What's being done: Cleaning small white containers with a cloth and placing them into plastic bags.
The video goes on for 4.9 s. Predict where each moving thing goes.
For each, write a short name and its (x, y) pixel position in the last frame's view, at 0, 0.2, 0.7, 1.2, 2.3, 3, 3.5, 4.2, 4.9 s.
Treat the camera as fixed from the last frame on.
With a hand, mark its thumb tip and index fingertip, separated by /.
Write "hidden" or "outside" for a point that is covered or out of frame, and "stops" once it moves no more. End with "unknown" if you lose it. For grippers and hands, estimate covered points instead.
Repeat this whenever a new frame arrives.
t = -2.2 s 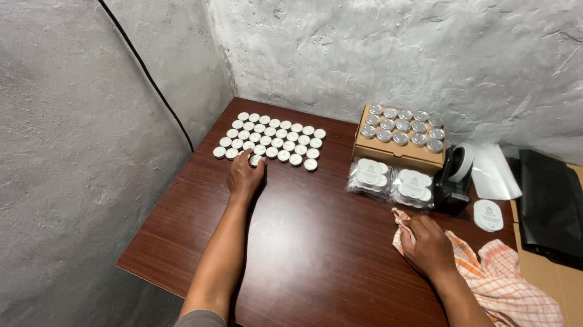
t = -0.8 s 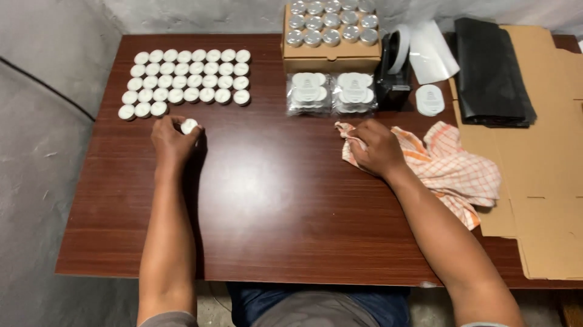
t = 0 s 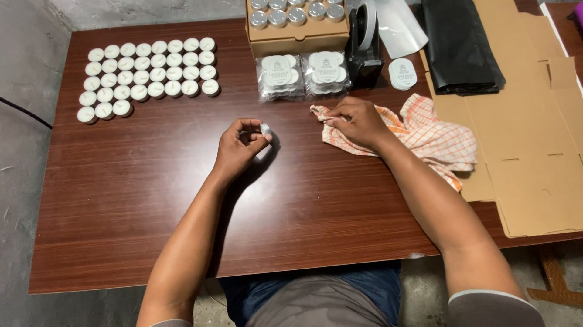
white tealight candle in metal cup: (266, 132) (267, 133) (280, 142) (288, 148) (292, 150) (289, 144) (293, 151) (289, 154) (296, 153)
orange and white checked cloth: (421, 138) (421, 139) (420, 140) (394, 143) (388, 138) stops
left hand: (268, 140)/(258, 126) (269, 141)/(260, 127) (281, 150)/(273, 132) (289, 156)/(284, 137) (291, 155)/(294, 138) (293, 150)/(287, 135) (296, 153)/(291, 133) (293, 157)/(290, 132) (294, 158)/(291, 131)
right hand: (330, 123)/(326, 116) (330, 124)/(327, 116) (327, 129)/(324, 123) (303, 143)/(299, 136) (302, 147)/(297, 139) (301, 154)/(298, 149) (303, 156)/(297, 151) (304, 154)/(298, 149) (306, 148)/(300, 140)

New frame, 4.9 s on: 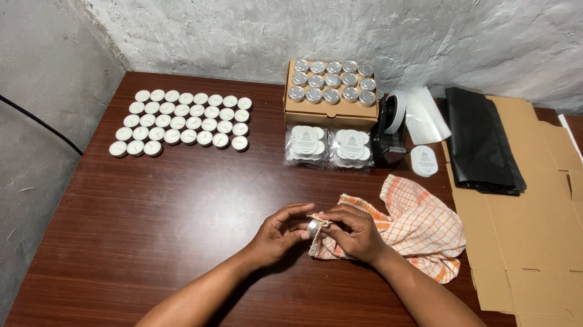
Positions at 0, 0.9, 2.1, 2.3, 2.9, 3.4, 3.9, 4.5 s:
left hand: (311, 234)/(312, 205) (304, 223)/(309, 206) (311, 234)/(312, 208) (311, 233)/(313, 205) (311, 227)/(308, 204) (311, 230)/(311, 213) stops

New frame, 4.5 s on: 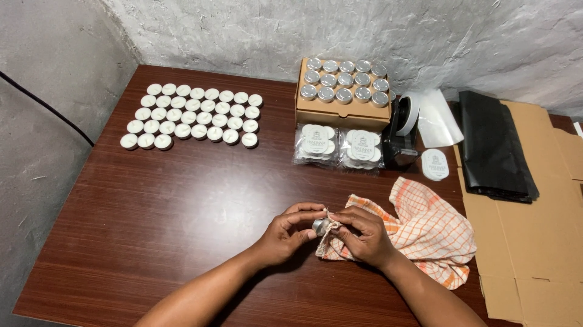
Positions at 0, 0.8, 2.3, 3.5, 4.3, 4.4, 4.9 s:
white tealight candle in metal cup: (320, 227) (319, 222) (309, 198) (310, 181) stops
white tealight candle in metal cup: (163, 142) (163, 142) (163, 142) (163, 142) (164, 140) (165, 143) (194, 153)
orange and white checked cloth: (421, 233) (420, 232) (441, 236) (427, 234) stops
left hand: (318, 233)/(326, 212) (318, 230)/(319, 213) (313, 208)/(309, 187) (230, 165)/(225, 152) (177, 142)/(159, 137) (177, 142)/(160, 138) (206, 153)/(191, 147)
right hand: (334, 227)/(329, 215) (329, 236)/(326, 224) (337, 232)/(334, 228) (339, 230)/(332, 228) (338, 230)/(333, 224) (337, 230)/(329, 221) (338, 230)/(332, 226)

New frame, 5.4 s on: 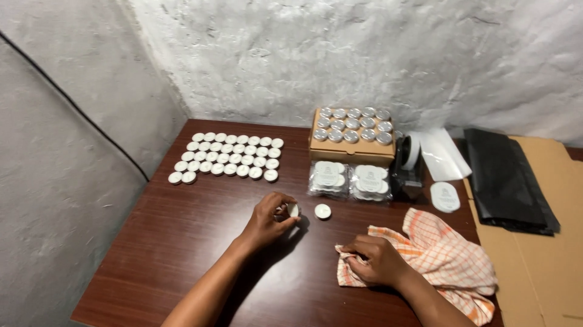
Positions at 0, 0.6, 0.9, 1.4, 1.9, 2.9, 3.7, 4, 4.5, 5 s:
white tealight candle in metal cup: (293, 211) (327, 236) (328, 240) (331, 249) (328, 253) (331, 243) (329, 243) (331, 250) (334, 253) (332, 245)
orange and white checked cloth: (439, 261) (439, 250) (427, 245) (414, 240) (419, 238) (421, 243) (414, 240) (410, 237) (416, 240) (419, 243)
left hand: (298, 219)/(294, 204) (326, 246)/(326, 228) (328, 250)/(327, 231) (329, 260)/(331, 240) (330, 265)/(334, 243) (327, 249)/(333, 228) (332, 255)/(329, 237) (333, 262)/(332, 243) (332, 265)/(334, 241) (327, 250)/(333, 234)
right hand: (348, 255)/(340, 249) (349, 250)/(347, 243) (351, 244)/(346, 237) (337, 265)/(332, 254) (340, 257)/(332, 249) (345, 250)/(339, 240) (341, 254)/(336, 247) (338, 256)/(330, 248) (342, 257)/(335, 245) (338, 258)/(337, 237)

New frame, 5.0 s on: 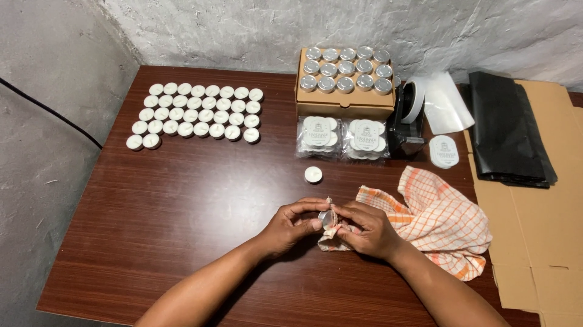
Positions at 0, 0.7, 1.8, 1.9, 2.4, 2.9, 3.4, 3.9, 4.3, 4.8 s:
white tealight candle in metal cup: (326, 218) (325, 214) (328, 219) (327, 217) (325, 215) (323, 213) (324, 218) (306, 195) (290, 175) (290, 173)
left hand: (321, 222)/(326, 204) (325, 223)/(323, 205) (324, 228)/(322, 193) (323, 225)/(324, 195) (325, 223)/(326, 204) (326, 226)/(321, 203) (328, 230)/(325, 207) (308, 207)/(303, 182) (292, 183)/(287, 161) (294, 183)/(285, 159)
right hand: (333, 230)/(331, 207) (336, 222)/(335, 217) (333, 229)/(330, 208) (332, 227)/(330, 206) (333, 224)/(334, 205) (335, 226)/(334, 222) (333, 231)/(327, 224) (340, 210)/(339, 200) (337, 217)/(336, 214) (330, 237)/(333, 230)

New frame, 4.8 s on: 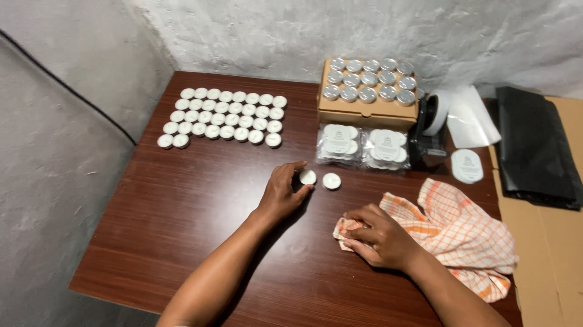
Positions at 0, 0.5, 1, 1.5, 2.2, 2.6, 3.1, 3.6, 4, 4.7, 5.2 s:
white tealight candle in metal cup: (180, 141) (180, 141) (181, 142) (183, 142) (212, 152) (281, 174) (326, 209) (333, 216) (338, 223) (340, 230) (340, 222)
orange and white checked cloth: (454, 236) (450, 229) (450, 229) (450, 229) (450, 229) (450, 229) (466, 239) (463, 233) (453, 229) stops
left hand: (311, 188)/(304, 164) (245, 155)/(237, 147) (194, 146)/(176, 139) (192, 144)/(177, 137) (222, 156)/(208, 147) (286, 183)/(279, 169) (323, 220)/(322, 198) (330, 226)/(330, 206) (338, 235)/(338, 212) (334, 239)/(337, 206) (336, 228)/(341, 210)
right hand: (345, 242)/(348, 236) (343, 247)/(342, 235) (350, 239)/(345, 230) (348, 238)/(343, 228) (348, 236)/(346, 227) (352, 228)/(350, 217) (360, 214)/(360, 209) (356, 218)/(352, 208) (352, 230)/(347, 218) (350, 229)/(345, 224) (349, 225)/(350, 221)

